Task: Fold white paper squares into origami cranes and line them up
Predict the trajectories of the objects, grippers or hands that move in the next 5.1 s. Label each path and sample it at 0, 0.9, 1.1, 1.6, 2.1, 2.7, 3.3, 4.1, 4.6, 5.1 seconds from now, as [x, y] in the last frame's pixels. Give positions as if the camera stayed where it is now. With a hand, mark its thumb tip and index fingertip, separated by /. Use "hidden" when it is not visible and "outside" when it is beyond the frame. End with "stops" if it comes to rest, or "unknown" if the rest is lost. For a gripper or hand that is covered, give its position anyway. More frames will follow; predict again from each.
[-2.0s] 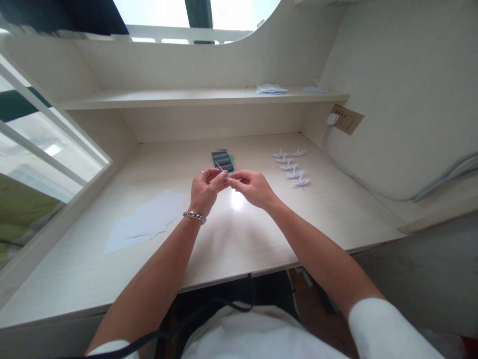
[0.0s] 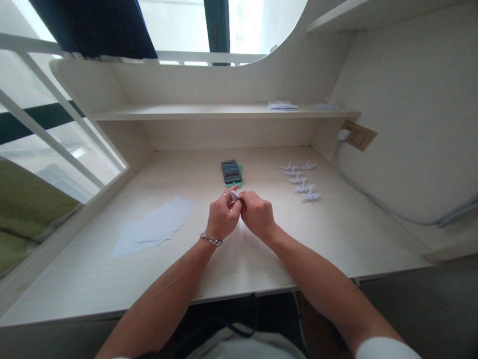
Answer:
partly folded white paper square: [235, 195] [239, 197] [244, 196] [243, 200] [243, 204] stops
left hand: [239, 202]/[240, 188] [237, 202]/[240, 189] [238, 205]/[239, 187] [236, 194]/[239, 192] [238, 199]/[239, 194] [239, 200]/[239, 196] [239, 199]/[239, 195] [241, 201]/[240, 198] stops
right hand: [241, 200]/[238, 199] [245, 198]/[240, 191] [249, 197]/[241, 190] [246, 199]/[240, 189] [243, 199]/[239, 195] stops

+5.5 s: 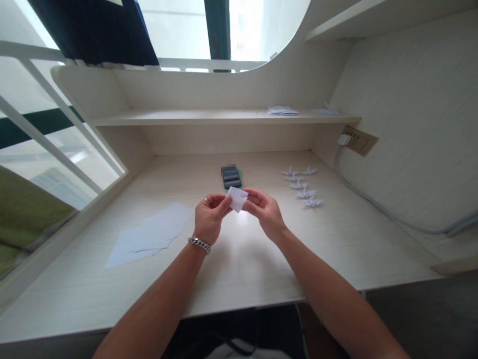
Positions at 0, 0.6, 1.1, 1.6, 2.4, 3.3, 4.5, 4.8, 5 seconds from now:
partly folded white paper square: [238, 198] [240, 204] [239, 208] [240, 209] [241, 210] [241, 211] [243, 210] [243, 209] [245, 205]
left hand: [231, 199]/[226, 199] [241, 205]/[238, 196] [242, 206]/[239, 200] [243, 206]/[239, 201] [243, 207]/[238, 200] [245, 208]/[242, 201] [249, 211]/[241, 203] stops

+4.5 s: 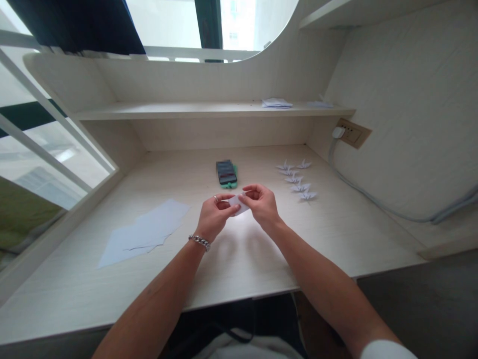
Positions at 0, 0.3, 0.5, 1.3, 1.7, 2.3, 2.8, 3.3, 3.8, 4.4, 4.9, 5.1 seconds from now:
partly folded white paper square: [238, 204] [238, 203] [240, 200] [241, 196] [244, 195] [242, 196] [240, 201] [241, 202] [242, 201] [241, 205] [236, 200] [234, 198]
left hand: [244, 205]/[236, 198] [243, 205]/[235, 197] [245, 207]/[236, 201] [246, 207]/[241, 208] [247, 207]/[243, 211] [246, 207]/[239, 212] [243, 203]/[233, 211] [238, 199]/[232, 208] [233, 194]/[233, 204] [240, 203]/[234, 208] [236, 198]/[234, 201] [235, 196]/[233, 199]
right hand: [238, 196]/[243, 191] [236, 200]/[241, 192] [240, 195]/[245, 188] [243, 192]/[248, 186] [246, 190]/[252, 185] [244, 193]/[249, 187] [240, 197]/[245, 189] [239, 198]/[245, 190] [242, 196]/[248, 189] [241, 197]/[245, 191] [231, 209]/[235, 198] [229, 206]/[233, 206]

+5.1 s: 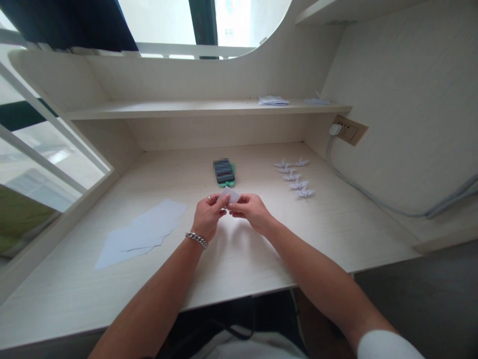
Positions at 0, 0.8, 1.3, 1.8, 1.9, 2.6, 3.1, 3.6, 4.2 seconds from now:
right hand: [225, 206]/[230, 206] [228, 197]/[233, 201] [229, 194]/[233, 198] [231, 193]/[235, 199] [231, 193]/[239, 199] [234, 192]/[237, 197] [237, 190]/[240, 194] [228, 204]/[235, 206] [234, 194]/[236, 199]

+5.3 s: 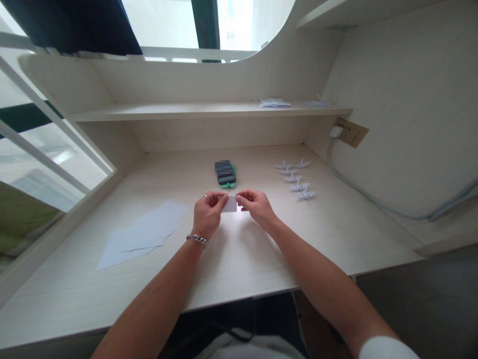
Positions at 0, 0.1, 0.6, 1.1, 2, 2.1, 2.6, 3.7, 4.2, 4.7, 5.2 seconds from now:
partly folded white paper square: [229, 203] [231, 203] [233, 211] [237, 207] [233, 207] [232, 205] [230, 202] [240, 198] [235, 200] stops
left hand: [230, 196]/[227, 196] [231, 197]/[228, 197] [236, 203]/[233, 204] [236, 200]/[231, 202] [235, 199]/[231, 201] [233, 197]/[229, 199] [229, 194]/[225, 196] [243, 205]/[238, 206] [233, 198]/[228, 200] [235, 199]/[232, 199] [236, 202]/[234, 202]
right hand: [236, 197]/[237, 198] [236, 197]/[237, 199] [234, 201]/[237, 205] [239, 195]/[241, 199] [236, 201]/[236, 202] [237, 202]/[237, 203] [237, 196]/[237, 197] [245, 187]/[246, 190] [235, 197]/[237, 202] [237, 195]/[240, 200] [238, 196]/[241, 196]

